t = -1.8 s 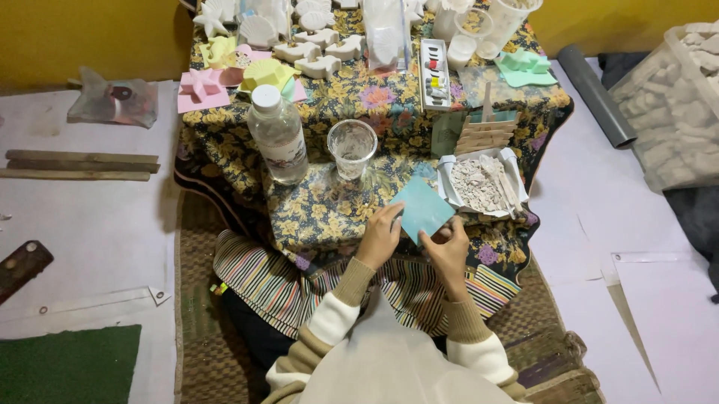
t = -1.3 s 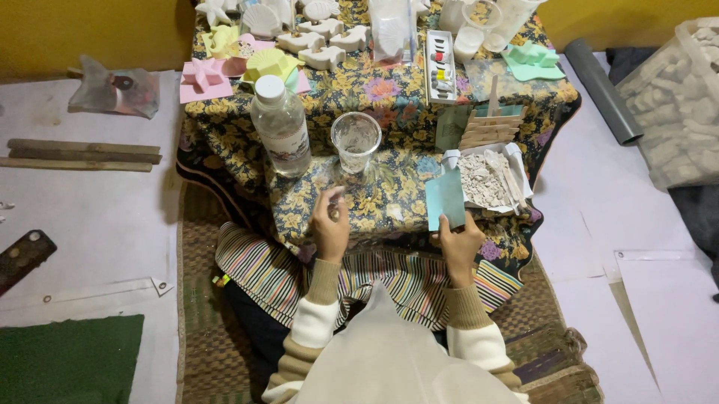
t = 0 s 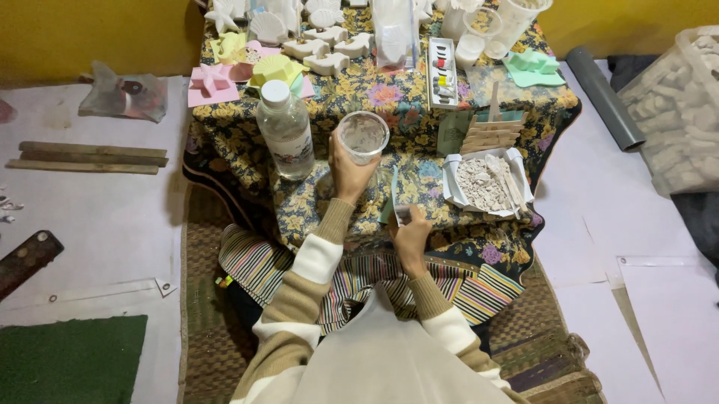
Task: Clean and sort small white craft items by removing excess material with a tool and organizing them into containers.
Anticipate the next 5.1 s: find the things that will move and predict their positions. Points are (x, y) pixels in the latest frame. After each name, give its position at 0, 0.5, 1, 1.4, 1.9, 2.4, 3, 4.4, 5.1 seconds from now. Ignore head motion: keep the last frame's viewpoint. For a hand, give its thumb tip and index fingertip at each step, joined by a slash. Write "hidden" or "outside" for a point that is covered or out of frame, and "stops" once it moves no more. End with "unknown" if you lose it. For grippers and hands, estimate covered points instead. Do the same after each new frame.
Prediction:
light blue scraper card: (392, 195) (411, 181) (387, 179) (422, 174) (419, 187) (367, 182) (312, 227) (320, 199) (325, 188)
clear plastic cup with plaster residue: (362, 138) (333, 166) (321, 191) (304, 196) (284, 196) (285, 197) (234, 212) (282, 201) (285, 201)
left hand: (379, 155)/(347, 124) (354, 183)/(314, 145) (347, 203)/(303, 174) (331, 210)/(292, 185) (310, 205)/(268, 183) (314, 206)/(270, 184) (266, 216)/(214, 199) (311, 208)/(267, 188) (312, 210)/(269, 193)
right hand: (389, 215)/(394, 211) (396, 199)/(406, 198) (382, 197)/(389, 190) (409, 191)/(420, 191) (412, 206)/(419, 201) (365, 202)/(365, 201) (328, 228)/(319, 220) (332, 195)/(324, 194) (333, 184)/(327, 181)

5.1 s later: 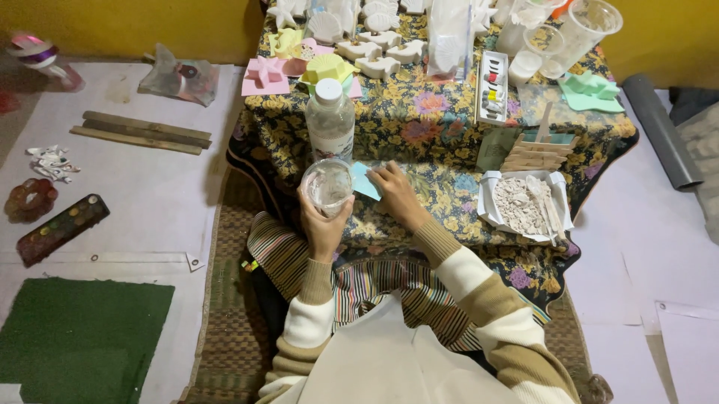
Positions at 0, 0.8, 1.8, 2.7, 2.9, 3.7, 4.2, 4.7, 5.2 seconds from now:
light blue scraper card: (365, 181) (427, 153) (414, 151) (429, 173) (416, 172) (541, 187) (436, 198) (416, 171) (531, 202)
clear plastic cup with plaster residue: (329, 187) (357, 172) (359, 174) (358, 170) (355, 169) (358, 174) (361, 175) (363, 173) (358, 181)
left hand: (353, 200)/(314, 178) (372, 189)/(339, 165) (370, 196)/(341, 176) (369, 195)/(340, 175) (366, 197)/(337, 178) (368, 200)/(341, 180) (375, 198)/(338, 177) (376, 201)/(344, 181) (374, 200)/(335, 182)
right hand: (374, 179)/(367, 175) (437, 169)/(433, 165) (427, 157)/(424, 163) (417, 186)/(426, 191) (401, 186)/(415, 190) (524, 191)/(539, 192) (438, 200)/(436, 199) (404, 182)/(419, 195) (535, 229)/(541, 208)

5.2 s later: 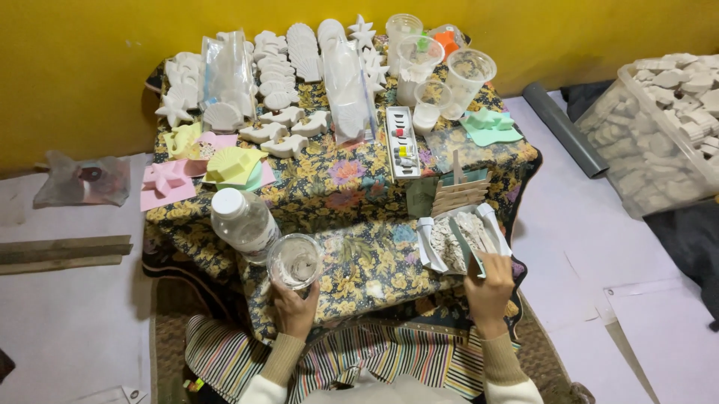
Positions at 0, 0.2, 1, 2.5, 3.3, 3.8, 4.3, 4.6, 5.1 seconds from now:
light blue scraper card: (465, 246) (396, 249) (408, 216) (456, 198) (453, 196) (452, 200) (445, 204) (449, 203) (449, 193)
clear plastic cup with plaster residue: (295, 264) (294, 264) (301, 257) (304, 257) (310, 259) stops
left hand: (316, 280)/(273, 270) (316, 282)/(272, 266) (319, 277)/(276, 266) (323, 280)/(286, 270) stops
right hand: (476, 271)/(475, 252) (409, 256)/(409, 241) (427, 232)/(423, 220) (477, 191)/(473, 191) (473, 196)/(470, 192) (470, 199)/(467, 200) (470, 199)/(464, 200) (470, 203)/(469, 202) (399, 237)/(403, 218)

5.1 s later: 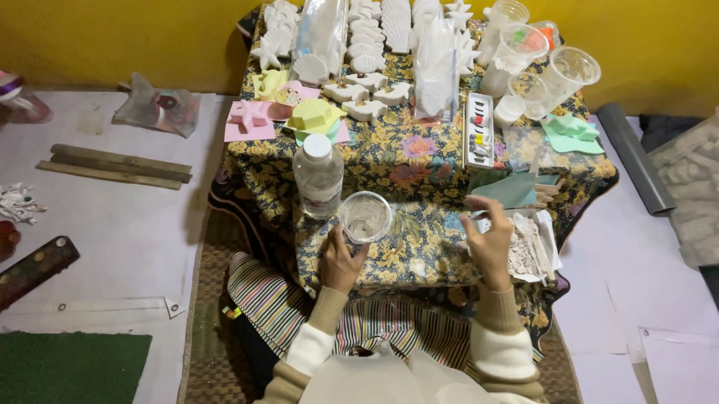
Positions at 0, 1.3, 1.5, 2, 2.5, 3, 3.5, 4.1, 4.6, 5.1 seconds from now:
clear plastic cup with plaster residue: (364, 219) (686, 45) (677, 2) (579, 17) (577, 29) (575, 21) (575, 34) stops
mint green silicone mold: (572, 134) (572, 134) (572, 134) (572, 134) (572, 134) (572, 134) (577, 122) (577, 135) (606, 163) (613, 125)
left hand: (368, 245)/(342, 224) (364, 237)/(357, 221) (365, 235)/(358, 218) (364, 232)/(356, 216) (362, 233)/(355, 217) (364, 233)/(356, 217) (362, 235)/(354, 219) (360, 235)/(353, 221) (358, 238)/(350, 224) (356, 242)/(350, 228)
right hand: (456, 216)/(465, 197) (657, 47)/outside (647, 9)/(698, 2) (562, 20)/(585, 16) (594, 34)/(600, 25) (588, 25)/(595, 19) (581, 125)/(592, 101) (581, 141)/(590, 126) (610, 164)/(627, 150) (615, 134)/(640, 119)

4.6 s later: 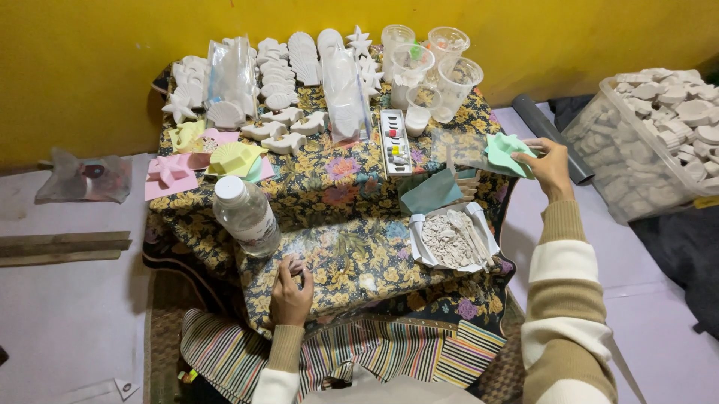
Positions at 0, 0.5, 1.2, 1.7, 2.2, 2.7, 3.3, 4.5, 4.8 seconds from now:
mint green silicone mold: (510, 154) (504, 123) (357, 261) (343, 264) (356, 256) (363, 254) (344, 263) stops
light blue silicone mold: hidden hidden hidden hidden (348, 273) (331, 277) (339, 286) stops
white plaster dolphin figure: hidden hidden hidden hidden hidden (364, 254) (348, 267) (352, 264) (353, 264)
left hand: (303, 269)/(292, 257) (302, 273)/(293, 261) (343, 252)/(345, 242) (326, 261)/(336, 255) (335, 268)/(335, 259) (332, 263)/(328, 252) (329, 253)/(328, 260) stops
right hand: (513, 154)/(523, 140) (507, 128)/(522, 112) (370, 260)/(375, 240) (353, 278)/(342, 263) (368, 253)/(363, 249) (391, 249)/(382, 242) (368, 248)/(363, 257) (374, 246)/(371, 260) (375, 246)/(371, 259)

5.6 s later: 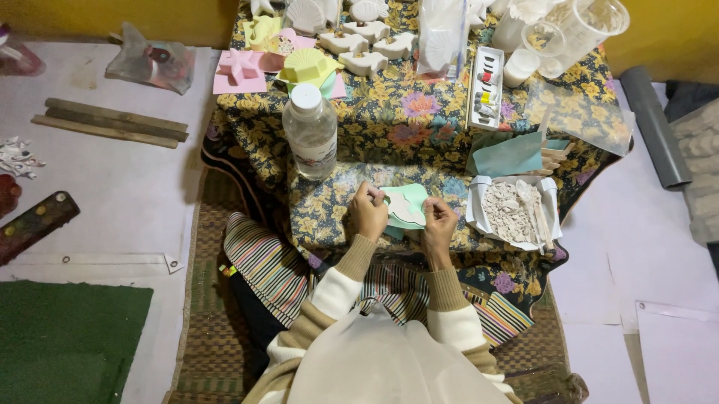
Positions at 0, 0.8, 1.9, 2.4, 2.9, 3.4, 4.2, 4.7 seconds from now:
mint green silicone mold: (404, 206) (401, 201) (401, 192) (400, 191) (389, 190) (393, 193) (413, 182) (401, 186)
white plaster dolphin figure: (401, 208) (400, 203) (399, 195) (394, 183) (416, 184) (421, 189) (429, 189) (419, 194)
left hand: (381, 192)/(379, 197) (378, 189)/(375, 195) (373, 185)/(375, 187) (373, 180)/(376, 185) (372, 179)/(370, 186) (371, 178)/(371, 184) (408, 207)/(396, 207) (397, 199)/(393, 201)
right hand: (429, 195)/(421, 205) (420, 190)/(413, 198) (414, 181)/(408, 189) (416, 184)/(413, 172) (404, 192)/(413, 182) (421, 192)/(426, 184) (433, 187)/(430, 192) (426, 191)/(421, 196)

